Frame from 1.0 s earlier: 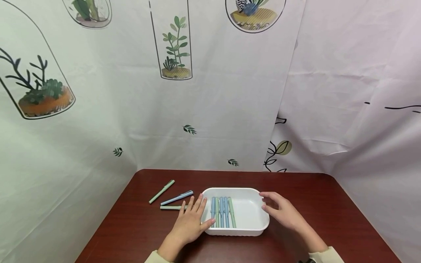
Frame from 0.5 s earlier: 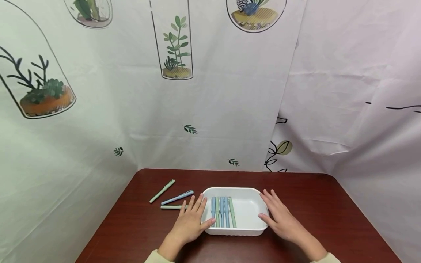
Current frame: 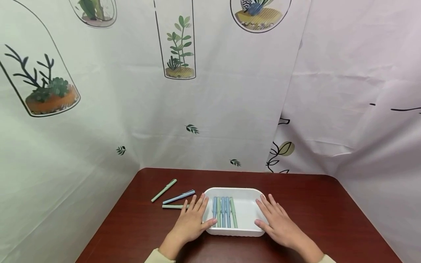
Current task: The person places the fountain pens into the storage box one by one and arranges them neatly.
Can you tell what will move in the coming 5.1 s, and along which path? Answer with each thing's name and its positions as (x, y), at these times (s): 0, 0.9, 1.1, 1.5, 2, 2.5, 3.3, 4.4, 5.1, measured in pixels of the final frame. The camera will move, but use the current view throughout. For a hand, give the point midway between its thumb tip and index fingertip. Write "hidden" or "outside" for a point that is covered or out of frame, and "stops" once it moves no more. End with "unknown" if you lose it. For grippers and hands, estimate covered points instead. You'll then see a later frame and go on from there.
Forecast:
light green fountain pen: (164, 191) (164, 191) (164, 191) (164, 191) (164, 191) (166, 189) (164, 188) (184, 186) (206, 196)
left hand: (209, 211) (188, 199) (182, 196) (166, 190) (161, 188) (159, 190) (157, 189) (181, 189) (204, 201)

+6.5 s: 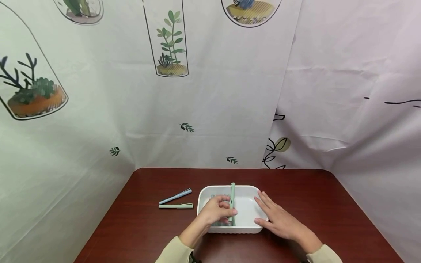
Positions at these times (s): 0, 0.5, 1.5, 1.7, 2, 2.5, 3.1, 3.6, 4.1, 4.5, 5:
light green fountain pen: (232, 202) (239, 204) (249, 209) stops
left hand: (232, 209) (240, 213) (248, 215) (250, 219) (252, 222) (251, 225) (246, 215) (240, 210) (224, 202) (200, 194) (182, 190)

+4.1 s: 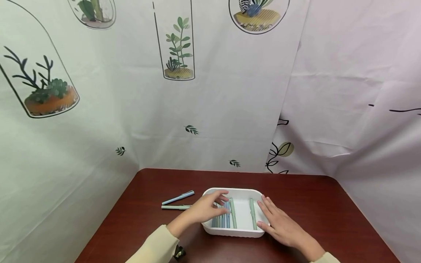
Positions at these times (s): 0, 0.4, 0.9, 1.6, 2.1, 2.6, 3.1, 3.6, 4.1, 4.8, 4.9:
light blue fountain pen: (178, 198) (178, 198) (178, 198) (178, 198) (178, 198) (179, 198) (179, 193) (182, 188) (191, 189) (215, 197) (218, 198)
left hand: (226, 204) (203, 195) (185, 191) (177, 194) (176, 196) (176, 198) (175, 197) (176, 192) (187, 191) (213, 198) (217, 199)

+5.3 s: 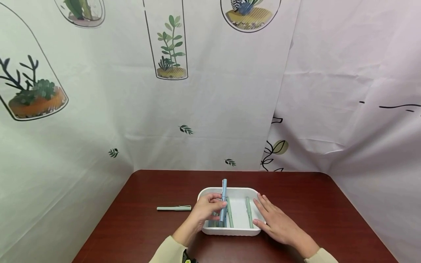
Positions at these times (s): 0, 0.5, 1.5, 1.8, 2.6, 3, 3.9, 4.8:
light blue fountain pen: (223, 200) (231, 202) (239, 209) (240, 210) (245, 212) stops
left hand: (223, 203) (231, 206) (239, 216) (240, 219) (245, 222) (245, 223) (235, 205) (179, 198)

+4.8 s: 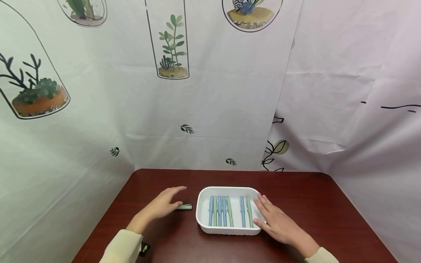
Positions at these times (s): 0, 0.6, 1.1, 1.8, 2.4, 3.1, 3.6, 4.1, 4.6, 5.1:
light green fountain pen: (179, 207) (179, 207) (175, 207) (178, 201) (190, 198) (213, 199) (225, 201) (230, 204) (233, 208) (235, 210)
left hand: (180, 197) (169, 210) (168, 212) (173, 206) (189, 203) (211, 203) (224, 206) (230, 211) (232, 215) (234, 218)

